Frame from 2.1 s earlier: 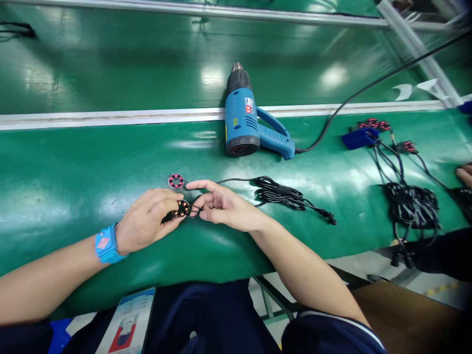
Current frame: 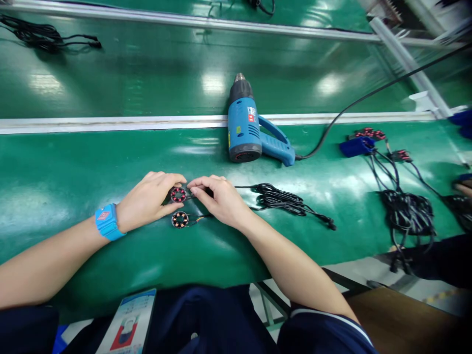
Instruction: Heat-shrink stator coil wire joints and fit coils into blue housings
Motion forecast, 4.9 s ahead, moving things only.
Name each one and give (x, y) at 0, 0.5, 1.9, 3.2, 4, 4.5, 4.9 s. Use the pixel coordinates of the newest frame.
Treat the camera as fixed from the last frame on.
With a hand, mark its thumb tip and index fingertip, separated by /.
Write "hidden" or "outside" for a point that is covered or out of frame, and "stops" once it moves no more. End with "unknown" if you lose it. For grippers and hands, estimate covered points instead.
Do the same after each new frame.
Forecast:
copper stator coil with black cable: hidden hidden hidden (38, 36) (82, 60) (130, 87) (151, 98)
copper stator coil with black cable: hidden hidden hidden (31, 33) (92, 62) (149, 88) (162, 97)
left hand: (185, 203)/(185, 184) (189, 189)/(187, 191) (191, 212)/(182, 212) (147, 53)/(141, 40) (94, 6)/outside (196, 173)/(216, 161) (155, 114)/(159, 89)
right hand: (194, 187)/(189, 189) (203, 196)/(200, 193) (208, 216)/(207, 202) (213, 202)/(209, 191) (211, 191)/(202, 182) (227, 142)/(199, 145) (211, 184)/(211, 146)

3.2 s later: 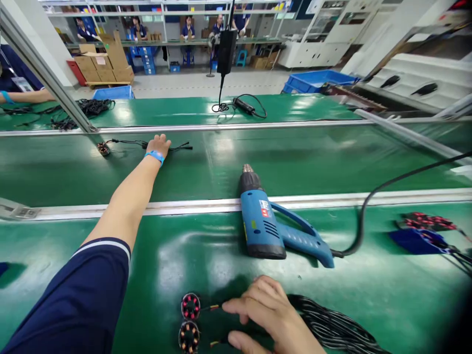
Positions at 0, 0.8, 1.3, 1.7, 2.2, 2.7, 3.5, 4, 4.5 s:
copper stator coil with black cable: (105, 150) (124, 175) (151, 209) (169, 199) (173, 208) (189, 271) (189, 282) stops
copper stator coil with black cable: (102, 147) (132, 169) (168, 195) (179, 190) (182, 197) (193, 248) stops
left hand: (172, 151)/(169, 144) (141, 147)/(148, 138) (206, 294)/(227, 284) (172, 201)/(177, 181) (176, 210)/(182, 196) (196, 277)/(188, 255) (188, 296)/(189, 284) (192, 300)/(192, 284) (203, 279)/(198, 278)
right hand: (228, 337)/(222, 314) (223, 334)/(213, 306) (238, 260)/(209, 248) (223, 318)/(221, 252) (301, 332)/(276, 276) (368, 311)/(347, 290) (210, 293)/(205, 277) (210, 281)/(209, 276) (216, 282)/(214, 282)

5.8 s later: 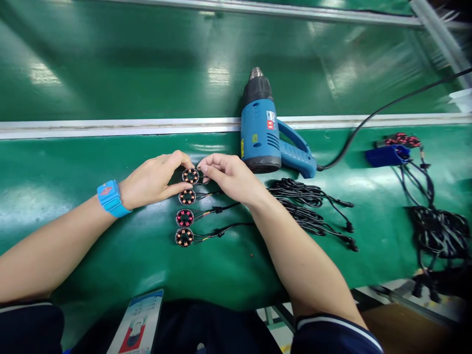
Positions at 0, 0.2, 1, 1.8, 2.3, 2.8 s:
left hand: (191, 185)/(189, 169) (190, 186)/(189, 174) (201, 172)/(199, 173) (183, 205)/(187, 201) (199, 195)/(197, 193) (201, 191)/(198, 191)
right hand: (199, 167)/(198, 172) (204, 172)/(196, 160) (209, 179)/(200, 157) (275, 159)/(284, 144) (270, 160)/(276, 144) (270, 160)/(275, 142)

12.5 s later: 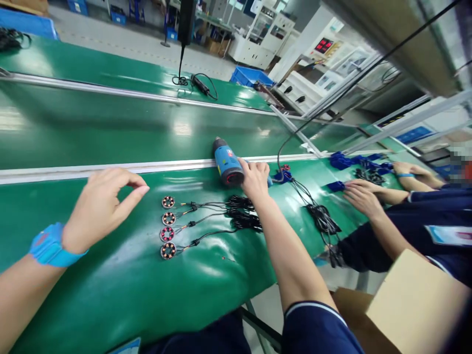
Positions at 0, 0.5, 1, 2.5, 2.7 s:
left hand: (141, 189)/(139, 189) (157, 211)/(156, 202) (161, 213)/(162, 195) (122, 189)/(117, 173) (123, 189)/(118, 174)
right hand: (244, 174)/(239, 159) (188, 203)/(186, 193) (167, 208)/(167, 197) (239, 210)/(240, 196) (236, 210)/(239, 196)

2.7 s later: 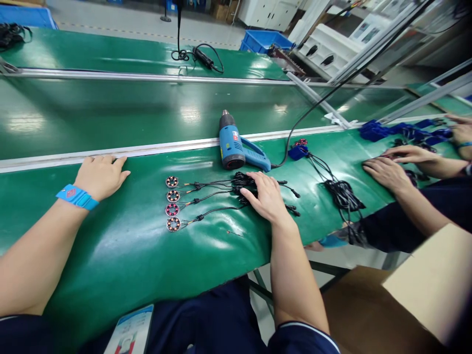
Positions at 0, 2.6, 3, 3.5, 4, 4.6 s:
copper stator coil with black cable: (173, 224) (173, 224) (170, 231) (170, 235) (170, 234) (166, 233)
round blue plastic housing: hidden outside (45, 202) (131, 216) (128, 216) (157, 233)
left hand: (129, 171)/(124, 158) (0, 190)/outside (67, 198)/(42, 183) (147, 219)/(136, 198) (133, 230)/(129, 191) (167, 249)/(168, 206)
right hand: (242, 188)/(246, 174) (235, 188)/(231, 172) (177, 247)/(165, 221) (169, 245)/(159, 232) (171, 246)/(163, 222) (167, 242)/(162, 224)

